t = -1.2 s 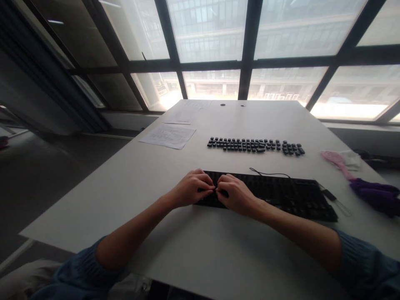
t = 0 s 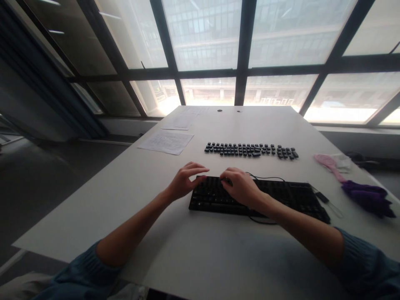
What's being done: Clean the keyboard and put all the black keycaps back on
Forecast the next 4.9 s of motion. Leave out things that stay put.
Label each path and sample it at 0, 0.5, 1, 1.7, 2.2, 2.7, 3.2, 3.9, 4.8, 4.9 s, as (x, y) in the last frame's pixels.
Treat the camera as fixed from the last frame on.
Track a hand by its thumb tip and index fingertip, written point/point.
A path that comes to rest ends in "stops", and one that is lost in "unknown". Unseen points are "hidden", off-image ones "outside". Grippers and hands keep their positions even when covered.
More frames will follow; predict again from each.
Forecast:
small black keycap: hidden hidden (221, 152) (216, 174) (220, 191) (221, 193) (222, 194) hidden hidden hidden
small black keycap: hidden hidden (224, 152) (224, 173) (225, 191) (224, 193) (225, 194) hidden hidden hidden
left hand: (206, 177)/(210, 172) (221, 153)/(223, 152) (222, 154)/(223, 155) (216, 175)/(218, 173) (220, 191)/(221, 190) (221, 193)/(223, 193) (221, 194)/(223, 195) (221, 198)/(223, 199) stops
right hand: (224, 180)/(221, 181) (228, 152)/(228, 152) (225, 152)/(224, 155) (227, 174)/(225, 174) (228, 192)/(226, 193) (228, 194)/(225, 195) (228, 195)/(225, 196) (225, 196)/(228, 202) stops

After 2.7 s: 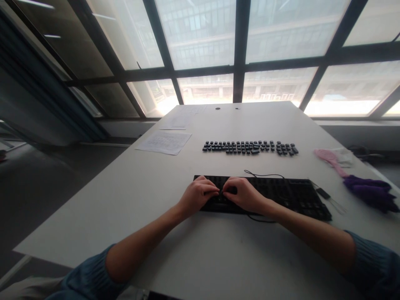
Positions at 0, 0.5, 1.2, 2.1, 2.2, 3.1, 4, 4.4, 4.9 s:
small black keycap: (227, 152) (227, 152) (227, 152) (227, 152) (227, 152) (227, 152) (227, 154) (231, 185) (231, 191)
small black keycap: (231, 152) (231, 152) (231, 152) (231, 152) (231, 152) (233, 152) (232, 156) (234, 187) (234, 191)
left hand: (219, 193)/(221, 193) (219, 194)/(222, 195) (219, 198)/(221, 199) (218, 199)/(220, 200) (218, 198)/(221, 199) (227, 151)/(228, 151) (226, 154)/(228, 153) (229, 186)/(232, 185) (229, 192)/(234, 192)
right hand: (227, 194)/(224, 195) (226, 194)/(224, 195) (223, 196)/(227, 202) (224, 196)/(228, 202) (224, 196)/(228, 201) (234, 152)/(233, 151) (234, 157)/(232, 157) (237, 188)/(235, 188) (237, 193)/(233, 193)

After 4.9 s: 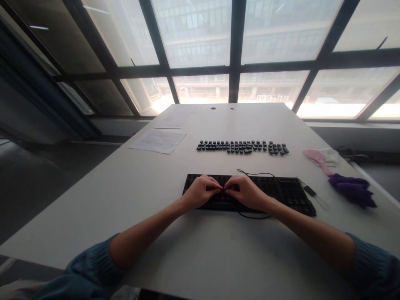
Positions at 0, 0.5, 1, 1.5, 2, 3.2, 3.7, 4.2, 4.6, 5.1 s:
small black keycap: (229, 152) (229, 152) (229, 152) (229, 152) (229, 152) (229, 150) (228, 151) (232, 188) (232, 190) (233, 191)
small black keycap: (233, 152) (233, 152) (233, 152) (233, 152) (233, 152) (233, 150) (232, 152) (237, 190) stops
left hand: (220, 191)/(225, 190) (221, 192)/(225, 192) (223, 194)/(224, 195) (223, 194)/(224, 199) (223, 195)/(223, 199) (229, 151)/(230, 151) (227, 153)/(229, 153) (232, 189)/(233, 187) (233, 191)/(233, 191) (233, 194)/(234, 194)
right hand: (228, 191)/(224, 191) (228, 194)/(225, 194) (226, 194)/(226, 197) (226, 195)/(228, 201) (226, 195)/(229, 202) (233, 151)/(232, 152) (234, 152)/(232, 154) (238, 191)/(237, 193) stops

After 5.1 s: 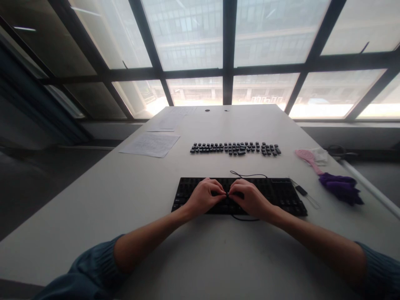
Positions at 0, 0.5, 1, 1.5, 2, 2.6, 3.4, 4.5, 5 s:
small black keycap: (231, 153) (231, 153) (231, 153) (231, 153) (231, 153) (231, 153) (232, 152) (239, 193) (239, 194)
small black keycap: (235, 154) (235, 154) (235, 154) (235, 154) (235, 154) (235, 154) (235, 152) (242, 193) (242, 193)
left hand: (226, 197)/(227, 197) (225, 195)/(227, 197) (227, 197)/(226, 201) (228, 198)/(225, 203) (227, 198)/(224, 203) (225, 155)/(227, 153) (230, 154)/(232, 155) (237, 195)/(239, 195) (239, 197)/(240, 197)
right hand: (231, 196)/(230, 198) (232, 196)/(231, 200) (232, 197)/(233, 202) (231, 198)/(233, 204) (231, 198)/(232, 203) (242, 154)/(240, 155) (237, 153)/(235, 155) (243, 195)/(241, 196) (243, 196)/(241, 198)

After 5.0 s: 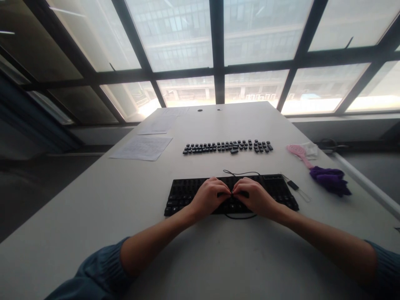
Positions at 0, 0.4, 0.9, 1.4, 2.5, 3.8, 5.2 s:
wide black keycap: (234, 152) (234, 152) (234, 152) (234, 152) (235, 151) (244, 188) hidden
small black keycap: hidden hidden hidden hidden (257, 149) (258, 185) (275, 193)
left hand: (231, 196)/(233, 197) (231, 198)/(233, 199) (232, 199)/(232, 201) (231, 200)/(231, 203) (233, 150)/(234, 150) (242, 190)/(245, 189) (250, 202)/(247, 198)
right hand: (236, 195)/(234, 197) (236, 196)/(235, 201) (235, 198)/(236, 202) (235, 199)/(236, 203) (260, 150)/(256, 150) (260, 185)/(257, 184) (278, 193)/(276, 193)

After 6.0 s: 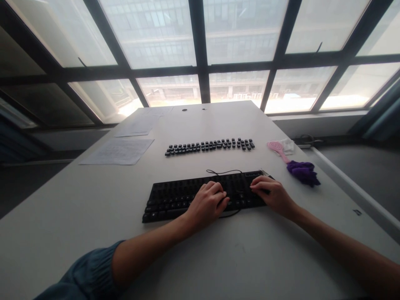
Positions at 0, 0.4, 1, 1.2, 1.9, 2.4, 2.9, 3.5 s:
small black keycap: hidden hidden hidden hidden (245, 149) (243, 147) (253, 161) (259, 186)
small black keycap: hidden hidden hidden hidden (250, 148) (248, 146) (260, 158) (263, 185)
left hand: (228, 199)/(227, 199) (228, 199)/(226, 200) (218, 194)/(227, 191) (217, 191)/(226, 189) (241, 146)/(241, 145) (245, 147)/(245, 150) (253, 162)/(254, 162) (258, 187)/(260, 186)
right hand: (252, 189)/(252, 194) (254, 191)/(254, 197) (258, 188)/(255, 190) (262, 184)/(257, 186) (253, 145)/(251, 145) (251, 146)/(248, 150) (262, 158)/(259, 160) (266, 185)/(264, 188)

